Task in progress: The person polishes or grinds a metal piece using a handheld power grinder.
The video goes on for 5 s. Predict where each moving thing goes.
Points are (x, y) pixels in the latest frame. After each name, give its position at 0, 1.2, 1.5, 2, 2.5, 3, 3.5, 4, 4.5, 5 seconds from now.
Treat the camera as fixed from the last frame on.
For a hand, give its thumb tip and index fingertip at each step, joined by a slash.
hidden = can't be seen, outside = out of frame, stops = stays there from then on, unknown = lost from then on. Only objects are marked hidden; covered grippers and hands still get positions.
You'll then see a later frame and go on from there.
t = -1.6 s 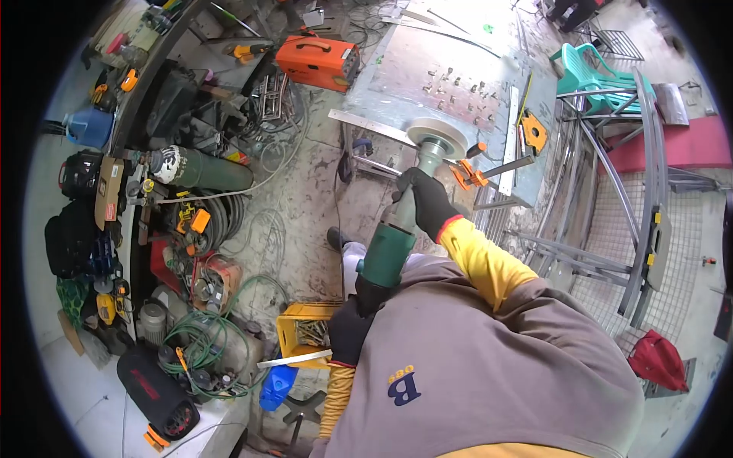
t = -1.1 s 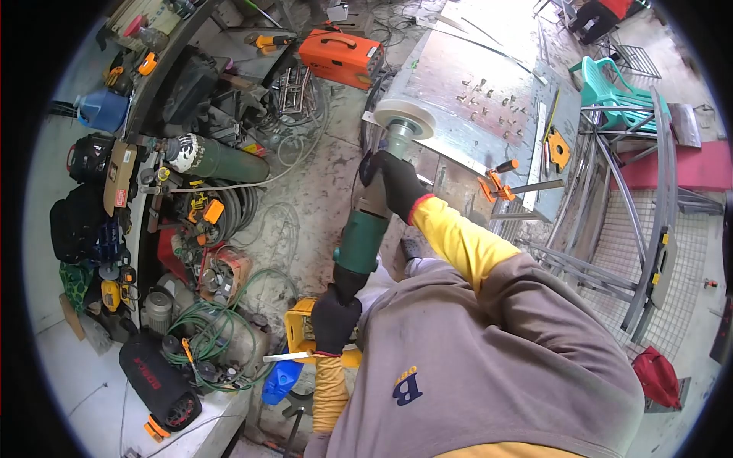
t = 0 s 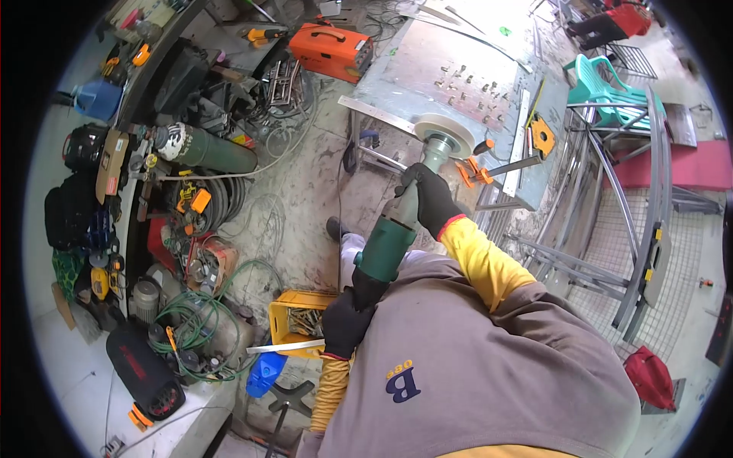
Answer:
green straight grinder with polishing wheel: (400, 218) (340, 190) (395, 216) (350, 197) (305, 174) (388, 210) (353, 193) (313, 172) (396, 208) (337, 182)
left hand: (374, 304)/(356, 298) (322, 284)/(312, 279) (369, 301)/(351, 297) (334, 289)/(324, 283) (295, 268)/(288, 267) (361, 298)/(345, 292) (333, 288)/(323, 281) (300, 269)/(292, 266) (364, 298)/(350, 291) (320, 277)/(310, 273)
right hand: (412, 168)/(408, 171) (341, 142)/(339, 145) (406, 166)/(402, 169) (357, 146)/(354, 151) (302, 128)/(306, 131) (396, 160)/(393, 164) (360, 149)/(357, 151) (313, 124)/(315, 126) (405, 161)/(400, 165) (336, 136)/(337, 138)

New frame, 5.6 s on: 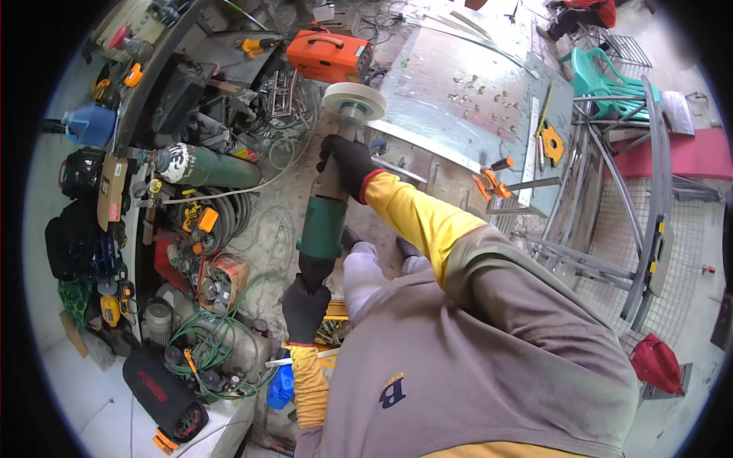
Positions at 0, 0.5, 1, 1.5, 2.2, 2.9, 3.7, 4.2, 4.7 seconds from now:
green straight grinder with polishing wheel: (330, 192) (421, 229) (349, 205) (338, 202) (422, 231) (284, 218) (272, 141) (418, 34) (475, 62)
left hand: (323, 288)/(312, 285) (395, 317)/(382, 309) (342, 299)/(332, 295) (330, 298)/(319, 296) (394, 318)/(382, 311) (293, 301)/(284, 297) (281, 182)/(287, 175) (332, 92)/(327, 86) (396, 77)/(386, 70)
right hand: (324, 144)/(326, 147) (428, 181)/(424, 184) (346, 165)/(347, 161) (334, 154)/(336, 156) (428, 183)/(424, 185) (273, 166)/(272, 173) (286, 74)/(280, 72) (464, 8)/(459, 9) (506, 53)/(503, 54)

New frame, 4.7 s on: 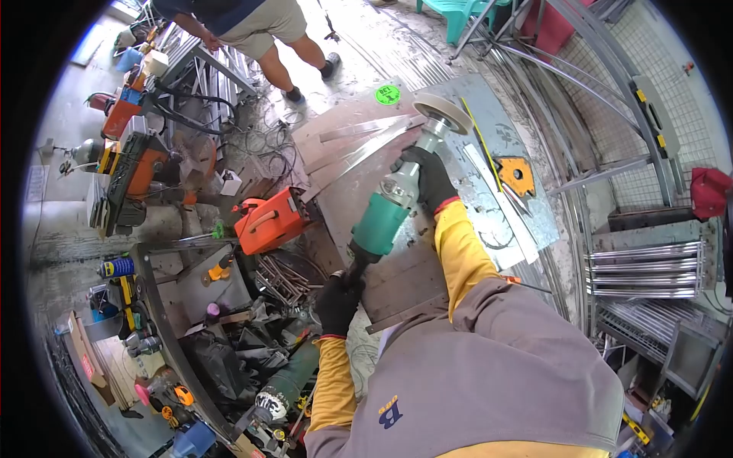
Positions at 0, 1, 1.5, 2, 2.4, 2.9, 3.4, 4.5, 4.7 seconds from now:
left hand: (358, 281)/(344, 278) (362, 278)/(347, 281) (362, 279)/(348, 280) (361, 279)/(346, 276) (361, 278)/(347, 275) (362, 279)/(347, 277) (361, 280)/(346, 278) (340, 303)/(320, 290) (330, 341)/(317, 335)
right hand: (407, 152)/(405, 152) (412, 160)/(408, 156) (411, 160)/(409, 154) (411, 160)/(411, 153) (412, 160)/(411, 153) (412, 159)/(412, 153) (411, 157)/(412, 153) (442, 332)/(439, 307) (462, 356)/(464, 330)

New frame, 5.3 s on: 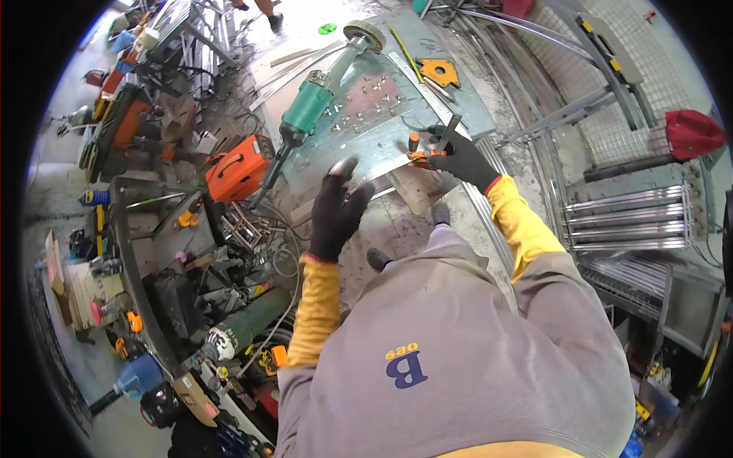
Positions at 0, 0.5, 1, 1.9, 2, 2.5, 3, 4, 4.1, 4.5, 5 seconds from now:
orange and black bar clamp: (428, 152) (417, 146) (412, 147) (420, 147) (420, 147) (419, 146) (419, 146) (445, 184) (454, 182) (461, 186) (468, 195)
flat steel strip: (369, 181) (369, 181) (369, 181) (369, 181) (369, 181) (369, 181) (369, 181) (323, 207) (322, 215) (303, 217) (331, 188)
left hand: (365, 186)/(352, 162) (427, 142)/(422, 131) (422, 144)/(415, 132) (426, 146)/(411, 136) (426, 147)/(414, 134) (422, 144)/(409, 134) (431, 143)/(409, 141) (366, 179)/(365, 180) (357, 177)/(356, 180) (285, 198)/(297, 199) (321, 184)/(330, 186)
right hand: (429, 161)/(431, 133) (426, 158)/(430, 156) (421, 159)/(420, 153) (422, 163)/(430, 153) (422, 162)/(428, 152) (422, 163)/(425, 153) (421, 163)/(426, 151) (448, 191)/(442, 183) (456, 188)/(450, 180) (466, 191)/(462, 188) (472, 201)/(465, 194)

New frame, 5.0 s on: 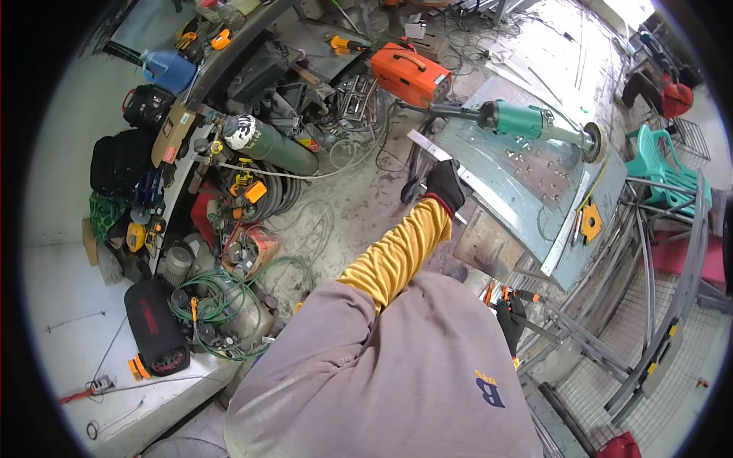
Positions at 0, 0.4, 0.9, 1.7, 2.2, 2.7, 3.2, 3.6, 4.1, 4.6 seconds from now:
orange and black bar clamp: (506, 297) (514, 301) (527, 272) (524, 244) (525, 241) (531, 249) (526, 245) (523, 242) stops
flat steel strip: (464, 175) (477, 183) (486, 189) (481, 189) stops
left hand: (458, 162)/(460, 172) (462, 166)/(459, 173) (490, 210)/(500, 186) (496, 217)/(506, 204) (500, 226)/(508, 204) (535, 238)/(540, 221) (512, 238)/(522, 224) (512, 237)/(524, 222) (512, 238)/(522, 223) (500, 241)/(505, 241)
right hand: (503, 303)/(505, 293) (508, 305)/(512, 296) (518, 276)/(524, 264) (516, 247)/(521, 237) (516, 244)/(522, 234) (513, 244)/(517, 239) (517, 246)/(520, 243) (513, 247)/(519, 234) (512, 240)/(519, 236) (511, 241)/(518, 236)

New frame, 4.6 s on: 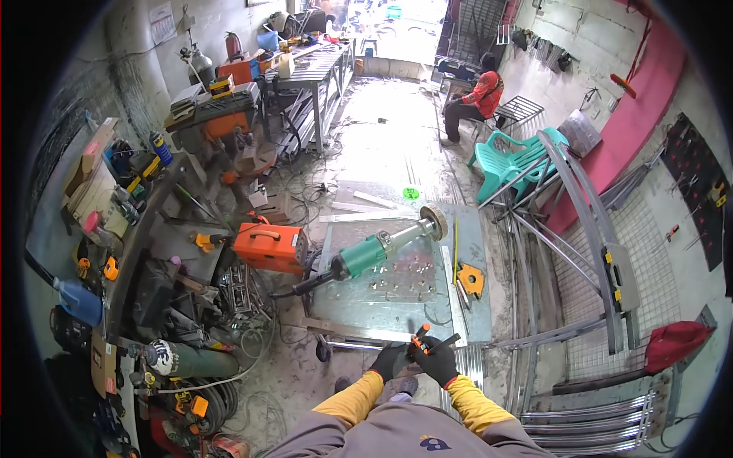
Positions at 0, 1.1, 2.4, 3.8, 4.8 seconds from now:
left hand: (410, 351)/(415, 347) (410, 349)/(414, 347) (414, 342)/(414, 328) (410, 344)/(415, 342) (429, 341)/(423, 331)

